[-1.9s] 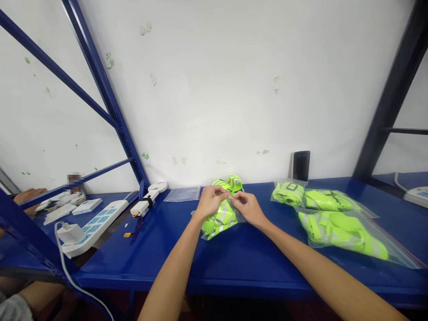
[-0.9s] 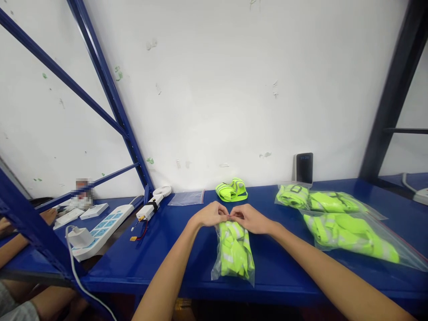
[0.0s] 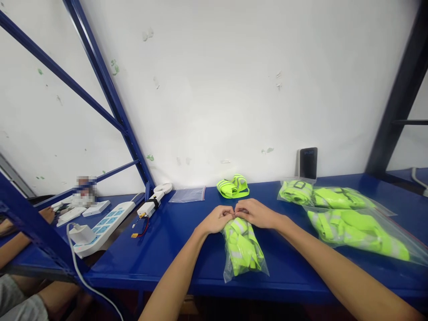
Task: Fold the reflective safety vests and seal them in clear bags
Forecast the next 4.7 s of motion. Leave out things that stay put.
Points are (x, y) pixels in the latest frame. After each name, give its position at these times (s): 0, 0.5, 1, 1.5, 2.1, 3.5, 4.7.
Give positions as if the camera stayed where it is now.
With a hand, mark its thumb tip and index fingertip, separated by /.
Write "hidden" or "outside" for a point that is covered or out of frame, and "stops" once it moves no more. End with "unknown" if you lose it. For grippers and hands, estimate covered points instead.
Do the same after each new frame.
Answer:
neon safety vest in a clear bag: (243, 247) (244, 248) (236, 230) (266, 180) stops
neon reflective strap vest with black buckles: (233, 186) (233, 186) (233, 186) (233, 186) (229, 186) (229, 196) (230, 198)
left hand: (236, 216)/(233, 222) (237, 217)/(229, 224) (217, 195)/(218, 200) (222, 200)/(221, 212) (220, 202)/(222, 202) unknown
right hand: (238, 213)/(238, 218) (239, 217)/(240, 220) (244, 197)/(239, 199) (254, 191)/(255, 187) (224, 190)/(231, 185) (240, 201)/(241, 185) (241, 193)/(236, 181)

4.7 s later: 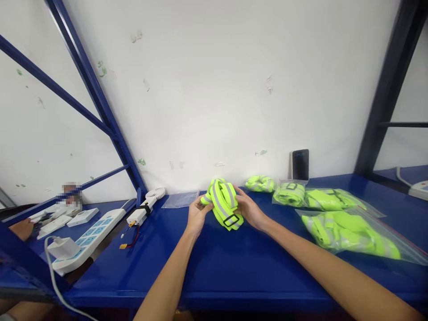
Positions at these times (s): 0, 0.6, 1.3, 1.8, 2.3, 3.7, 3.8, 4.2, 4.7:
neon reflective strap vest with black buckles: (223, 204) (225, 210) (222, 214) (196, 232) (213, 242) (231, 256) (232, 256) (228, 258) (228, 258)
left hand: (215, 203)/(212, 194) (209, 198)/(213, 192) (222, 205)/(217, 193) (159, 179)/(155, 172) unknown
right hand: (235, 197)/(230, 185) (234, 210)/(227, 198) (219, 229)/(211, 190) (232, 187)/(214, 164) (214, 173)/(212, 167) (226, 209)/(225, 196) (226, 213)/(225, 190) (229, 204)/(226, 198) (233, 202)/(228, 200)

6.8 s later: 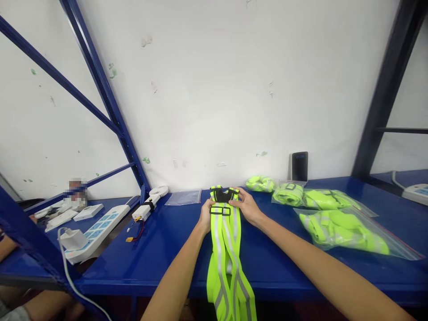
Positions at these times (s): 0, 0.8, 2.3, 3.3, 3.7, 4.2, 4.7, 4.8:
neon reflective strap vest with black buckles: (226, 245) (225, 246) (229, 238) (231, 231) (230, 222) stops

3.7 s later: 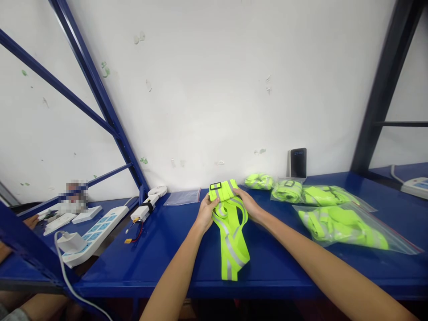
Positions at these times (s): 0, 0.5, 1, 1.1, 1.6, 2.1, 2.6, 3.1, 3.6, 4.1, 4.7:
neon reflective strap vest with black buckles: (229, 221) (230, 223) (229, 221) (229, 221) (228, 224) (229, 223) (228, 226) (223, 226) (225, 220) (225, 219) (224, 208)
left hand: (221, 198)/(219, 191) (221, 195)/(220, 192) (219, 195)/(217, 190) (220, 196)/(217, 190) (220, 196)/(218, 189) (221, 197)/(221, 192) (232, 211)/(225, 193) (231, 211)/(223, 195) (227, 202)/(227, 197) (213, 193)/(225, 193) (214, 207)/(211, 193)
right hand: (233, 189)/(227, 189) (233, 188)/(229, 185) (229, 202)/(228, 191) (229, 202)/(229, 191) (232, 201)/(232, 188) (229, 201)/(228, 190) (231, 203)/(239, 179) (228, 196)/(230, 187) (231, 197)/(227, 188) (230, 194)/(226, 191) (230, 203)/(228, 185)

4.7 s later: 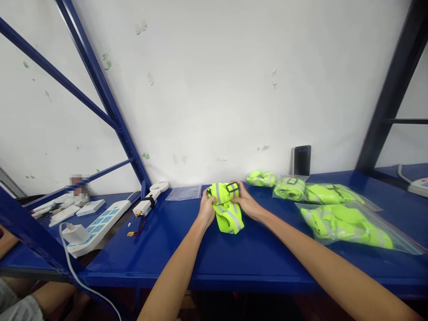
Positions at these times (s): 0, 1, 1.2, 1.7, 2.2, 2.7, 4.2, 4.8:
neon reflective strap vest with black buckles: (225, 204) (224, 200) (224, 198) (225, 195) (226, 191) (223, 198) (234, 194) (230, 196)
clear zip bag: (184, 193) (184, 193) (184, 193) (184, 193) (184, 193) (184, 193) (189, 202) (205, 200)
left hand: (216, 202)/(213, 189) (220, 200)/(215, 187) (217, 194)/(215, 187) (218, 190)/(225, 191) (225, 196)/(220, 191) (225, 206)/(224, 195) (211, 202)/(213, 196) (219, 196)/(216, 191)

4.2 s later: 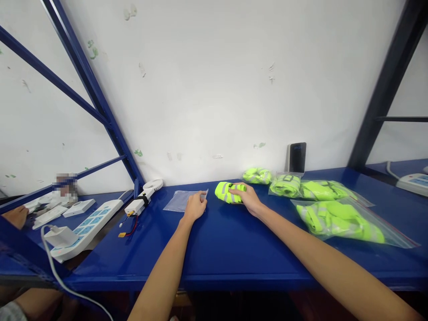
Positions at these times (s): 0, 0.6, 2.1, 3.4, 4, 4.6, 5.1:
clear zip bag: (183, 201) (200, 198) (204, 199) (188, 208) (191, 208) (189, 206) (190, 200)
left hand: (206, 200)/(209, 195) (215, 194)/(212, 189) (212, 195)/(210, 195) (222, 204)/(218, 186) (217, 213)/(215, 195) (223, 216)/(214, 191) (224, 213)/(217, 190)

